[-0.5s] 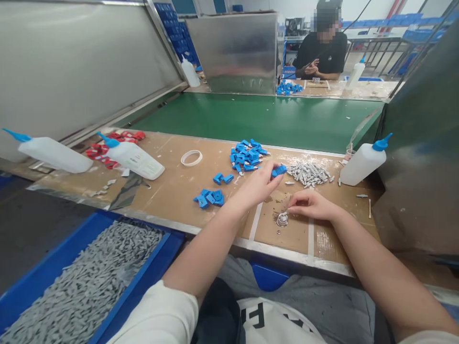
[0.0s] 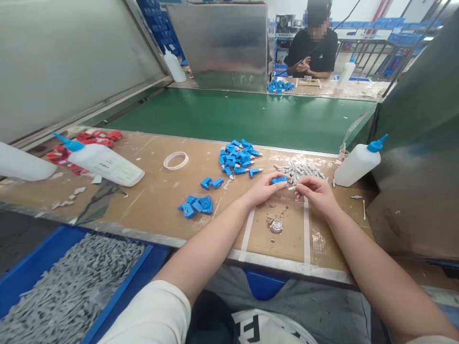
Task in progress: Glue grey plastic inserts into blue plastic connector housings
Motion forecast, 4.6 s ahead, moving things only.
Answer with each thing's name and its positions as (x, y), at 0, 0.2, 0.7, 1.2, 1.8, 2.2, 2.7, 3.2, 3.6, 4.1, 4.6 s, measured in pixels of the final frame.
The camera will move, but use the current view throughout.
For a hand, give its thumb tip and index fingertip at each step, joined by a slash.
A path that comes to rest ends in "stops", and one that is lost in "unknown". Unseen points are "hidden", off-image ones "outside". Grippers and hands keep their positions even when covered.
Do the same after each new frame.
blue connector housing: (279, 180) (280, 183) (280, 184) (278, 188) (278, 187) (256, 169) (255, 175) stops
blue connector housing: (217, 183) (217, 183) (217, 183) (217, 183) (217, 183) (217, 183) (211, 182) (271, 181) (278, 178) (278, 177) (280, 181)
grey plastic insert: (292, 187) (293, 181) (287, 184) (284, 188) (282, 187) (262, 173) hidden hidden hidden hidden hidden
grey plastic insert: hidden hidden hidden hidden hidden hidden (284, 183) (287, 197) (282, 210) (281, 219) (289, 198)
left hand: (289, 183)/(288, 181) (284, 171)/(278, 182) (283, 171)/(279, 183) (277, 175)/(274, 187) (277, 175)/(273, 186) (261, 168)/(256, 164) (220, 183)/(214, 181) (279, 186)/(276, 175) (286, 182)/(282, 182) (284, 180)/(279, 184) (286, 186)/(284, 186)
right hand: (296, 186)/(294, 188) (297, 181)/(298, 180) (290, 185)/(292, 184) (286, 190)/(291, 200) (281, 191)/(283, 199) (286, 186)/(285, 180) (286, 190)/(279, 187) (289, 196)/(292, 194) (285, 209)/(287, 206) (284, 223)/(286, 220) (289, 198)/(291, 200)

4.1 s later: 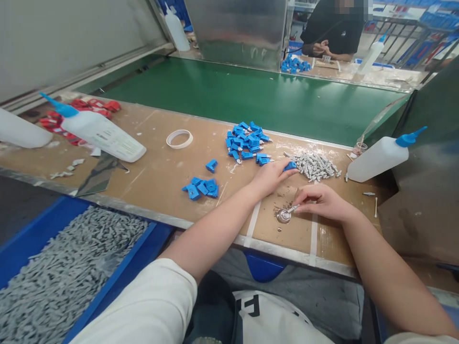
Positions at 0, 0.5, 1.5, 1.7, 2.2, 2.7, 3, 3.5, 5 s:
blue connector housing: (289, 166) (291, 171) (289, 178) (280, 184) (281, 186) (270, 157) (269, 158) stops
blue connector housing: (212, 165) (212, 165) (212, 165) (212, 165) (212, 165) (212, 165) (212, 165) (212, 165) (292, 170)
grey plastic insert: (291, 209) (301, 189) (299, 181) (288, 185) (285, 187) (276, 158) hidden hidden hidden
grey plastic insert: hidden hidden hidden hidden hidden hidden hidden (291, 183) (305, 174)
left hand: (296, 170)/(290, 174) (297, 176)/(294, 176) (303, 185)/(290, 186) (272, 142)/(294, 157) (276, 150)/(292, 163) (276, 163)/(270, 162) (281, 154)/(284, 150) (284, 188)/(284, 187) (292, 152)/(290, 170)
right hand: (295, 214)/(296, 211) (302, 189)/(302, 191) (301, 181)/(300, 186) (292, 184)/(296, 193) (284, 188)/(292, 196) (299, 173)/(294, 175) (304, 172)/(298, 174) (293, 184)/(292, 188) (311, 171)/(315, 186)

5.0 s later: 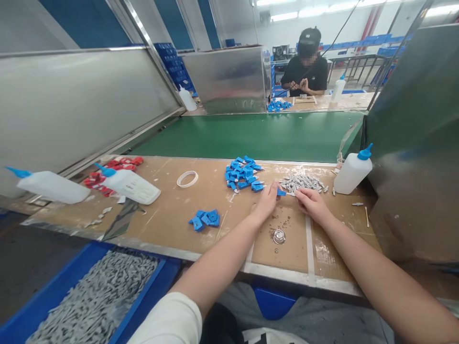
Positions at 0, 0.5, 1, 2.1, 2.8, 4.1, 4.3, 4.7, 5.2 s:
blue connector housing: hidden hidden hidden hidden hidden (215, 217) (214, 220) (242, 194) (275, 189)
left hand: (276, 177)/(281, 192) (277, 181)/(281, 193) (273, 180)/(277, 192) (275, 184)/(276, 195) (274, 185)/(278, 197) (218, 221)/(217, 216) (218, 218)/(216, 219) (240, 196)/(246, 192) (269, 175)/(280, 186)
right hand: (294, 191)/(303, 203) (291, 194)/(299, 204) (288, 196)/(292, 204) (288, 193)/(290, 206) (285, 199)/(293, 209) (294, 193)/(295, 193) (292, 195)/(292, 191) (293, 194)/(293, 196) (292, 197)/(290, 204)

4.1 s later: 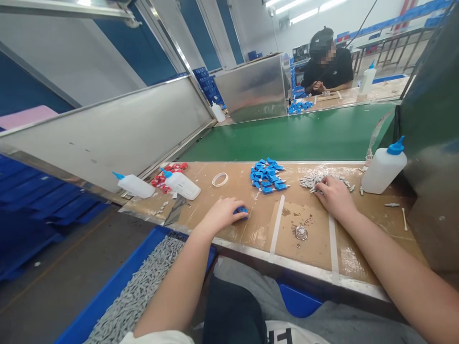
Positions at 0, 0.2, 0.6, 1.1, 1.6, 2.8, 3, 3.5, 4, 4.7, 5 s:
blue connector housing: (242, 210) (241, 213) (264, 190) (295, 186) (296, 186) (306, 192) (307, 191) (301, 189) (303, 193) hidden hidden
grey plastic insert: hidden hidden hidden (310, 197) (304, 220) (312, 191) (313, 190) (307, 191) (307, 193) hidden hidden
left hand: (245, 214)/(244, 209) (245, 211)/(243, 212) (263, 191)/(268, 188) (289, 172)/(300, 183) (289, 172)/(302, 184) (306, 183)/(308, 191) (307, 182)/(308, 191) (299, 180)/(303, 183) (299, 184)/(307, 188) (259, 174)/(259, 173) (248, 215)/(245, 214)
right hand: (316, 191)/(317, 190) (314, 192)/(314, 189) (314, 191)/(315, 193) (312, 193)/(311, 200) (307, 220)/(309, 221) (312, 184)/(316, 193) (313, 183)/(315, 192) (307, 191)/(309, 197) (313, 200)/(308, 204) (310, 196)/(312, 195) (312, 194)/(314, 193)

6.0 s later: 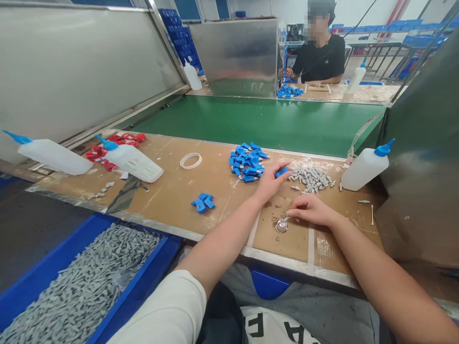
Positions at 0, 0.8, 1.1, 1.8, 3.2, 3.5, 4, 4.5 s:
blue connector housing: (282, 172) (284, 185) (285, 186) (282, 189) hidden hidden hidden hidden
blue connector housing: hidden hidden hidden hidden (208, 203) (212, 205) (232, 198) (234, 195)
grey plastic insert: (285, 219) (295, 190) (293, 186) (290, 191) hidden hidden hidden hidden
grey plastic insert: hidden hidden hidden hidden hidden (289, 192) (287, 219) (289, 205)
left hand: (291, 172)/(292, 164) (286, 173)/(288, 170) (286, 176)/(288, 169) (287, 172)/(288, 165) (224, 178)/(217, 174) (220, 206)/(213, 199) (235, 203)/(234, 195) (232, 202)/(231, 200)
right hand: (286, 213)/(293, 221) (299, 187)/(297, 192) (296, 187)/(296, 185) (290, 192)/(295, 201) (296, 192)/(298, 189) (291, 193)/(291, 194) (288, 221)/(291, 222) (292, 206)/(292, 207)

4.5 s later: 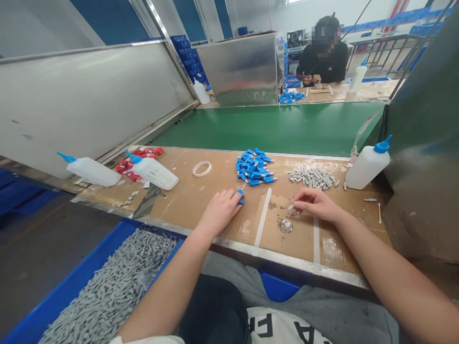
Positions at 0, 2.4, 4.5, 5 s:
blue connector housing: (240, 198) (291, 187) hidden hidden
bunch of blue connector housings: hidden hidden (232, 177) (270, 177)
grey plastic insert: (291, 205) (294, 190) hidden hidden
left hand: (239, 205)/(239, 203) (289, 180)/(294, 185) (229, 162)/(237, 167) (276, 163)/(279, 162)
right hand: (293, 206)/(295, 207) (297, 192)/(294, 196) (294, 181)/(299, 182) (297, 188)/(295, 186)

